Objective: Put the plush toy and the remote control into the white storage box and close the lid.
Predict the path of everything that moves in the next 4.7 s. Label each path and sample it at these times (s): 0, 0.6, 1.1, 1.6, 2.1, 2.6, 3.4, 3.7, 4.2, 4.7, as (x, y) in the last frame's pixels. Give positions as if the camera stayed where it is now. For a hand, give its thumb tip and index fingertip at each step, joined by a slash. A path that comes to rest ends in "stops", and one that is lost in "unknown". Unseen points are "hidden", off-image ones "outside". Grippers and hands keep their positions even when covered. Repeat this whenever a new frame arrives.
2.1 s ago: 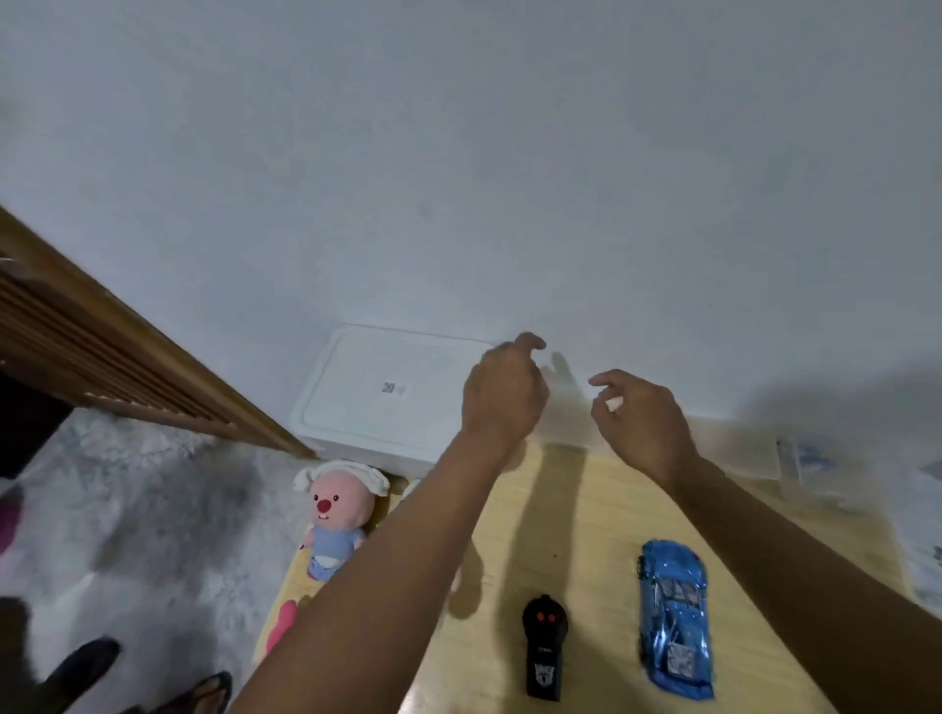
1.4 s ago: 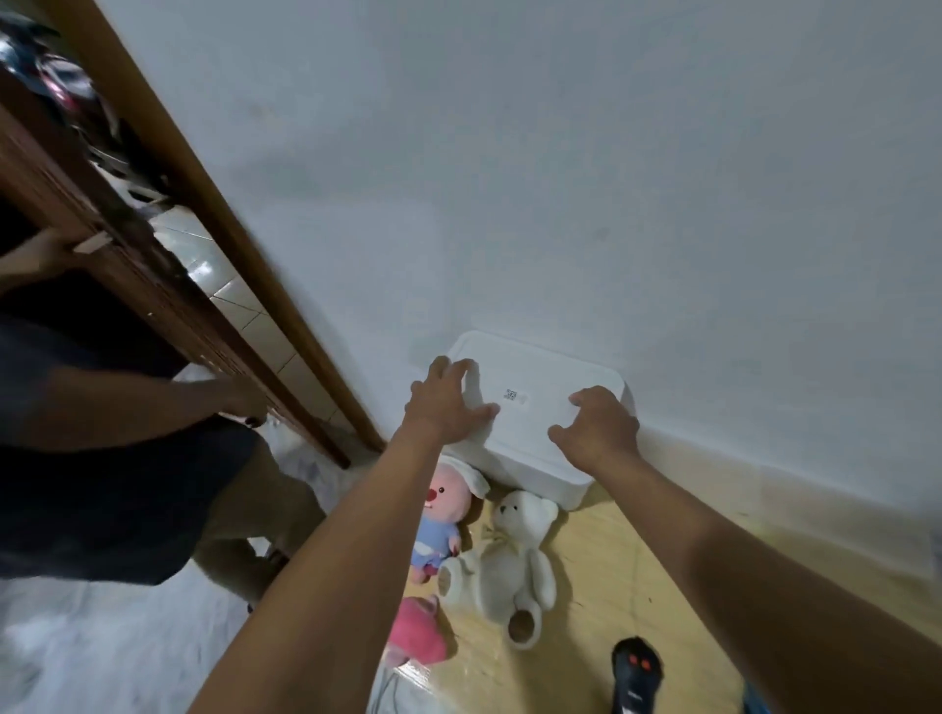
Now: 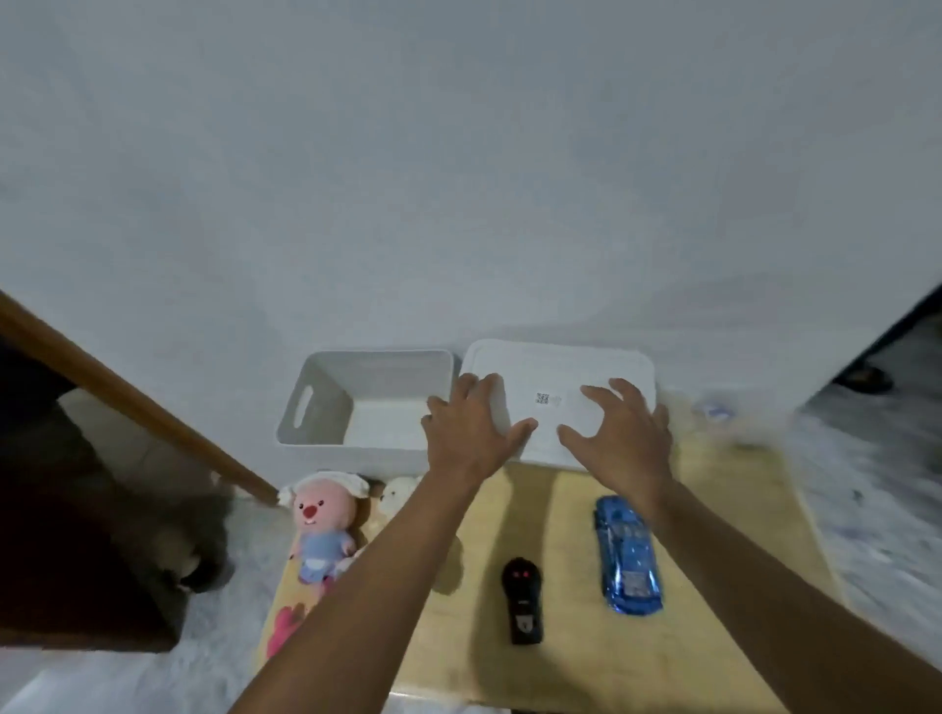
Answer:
white box lid: (553, 400) (764, 568) (752, 546) stops
pink plush doll in blue outfit: (322, 526) (322, 526) (322, 526) (322, 526) (325, 515) (259, 435) (345, 400) stops
white teddy bear: (389, 509) (389, 509) (389, 509) (389, 509) (393, 540) (345, 388) (391, 408) (397, 395) stops
bright pink plush fish: (284, 630) (284, 630) (284, 630) (284, 630) (284, 630) (284, 630) (284, 630) (284, 630) (326, 635) (333, 416)
black remote control: (523, 599) (523, 599) (523, 599) (523, 599) (523, 599) (523, 599) (523, 599) (523, 599) (516, 597) (434, 409)
left hand: (533, 420)/(492, 380) (740, 570)/(724, 505) (632, 504)/(629, 473) (347, 505)/(336, 478) (329, 517)/(319, 487) (269, 440)/(240, 407) (335, 398)/(331, 377) (357, 471)/(352, 467) (329, 658)/(335, 619) (331, 448)/(330, 402)
right hand: (559, 427)/(584, 390) (780, 607)/(815, 590) (676, 543)/(688, 506) (397, 537)/(428, 492) (378, 544)/(423, 496) (329, 400)/(359, 345) (392, 397)/(393, 378) (453, 466)/(461, 442) (507, 599)/(531, 557) (428, 427)/(438, 381)

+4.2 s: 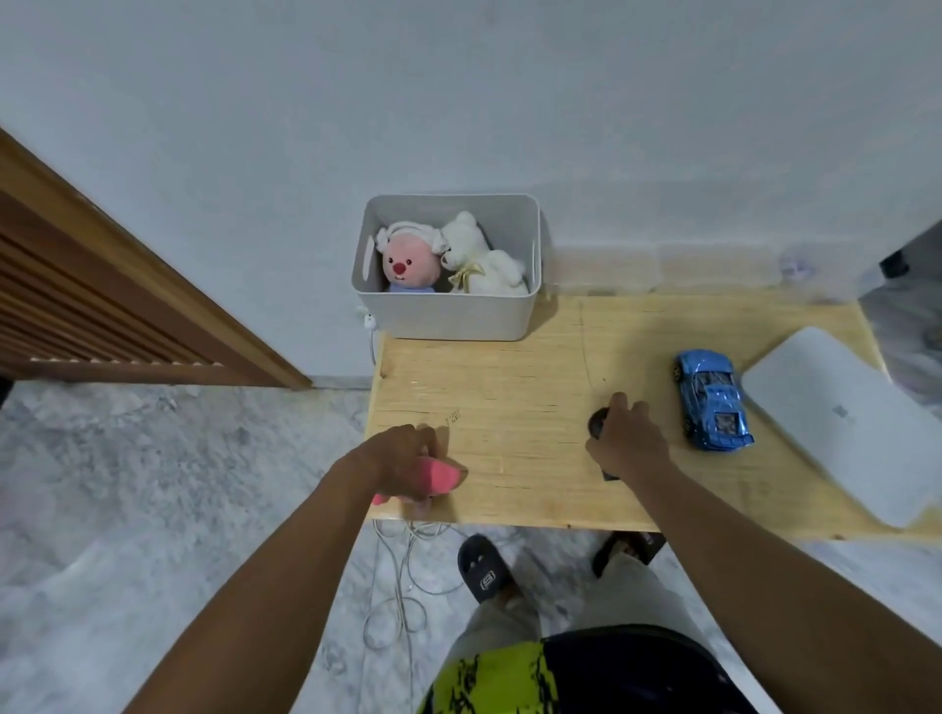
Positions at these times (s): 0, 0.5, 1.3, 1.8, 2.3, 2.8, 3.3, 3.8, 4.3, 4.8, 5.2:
white box lid: (845, 420) (845, 420) (845, 420) (845, 420) (845, 420) (845, 420) (831, 426) (878, 362) (628, 238) (452, 243) (451, 253)
bright pink plush fish: (430, 476) (433, 258) (436, 291) (446, 298) (444, 298) (413, 298) (413, 298) (413, 298) (413, 298) hidden hidden
black remote control: (605, 442) (551, 246) (492, 278) (470, 287) (491, 295) (501, 286) (512, 276) (512, 276) hidden hidden hidden
left hand: (435, 495)/(434, 463) (438, 289)/(430, 240) (416, 253)/(418, 235) (429, 280)/(420, 283) (424, 279)/(420, 275) (630, 202)/(630, 196) (829, 395)/(823, 347) (881, 334)/(859, 288) (597, 228)/(572, 184) (418, 246)/(393, 215) (415, 256)/(383, 224)
right hand: (597, 443)/(617, 407) (542, 266)/(550, 216) (494, 245)/(486, 227) (474, 288)/(463, 290) (462, 279)/(455, 261) (721, 249)/(722, 226) (893, 472)/(937, 452) outside (677, 250)/(694, 218) (467, 246)/(488, 210) (468, 255)/(489, 216)

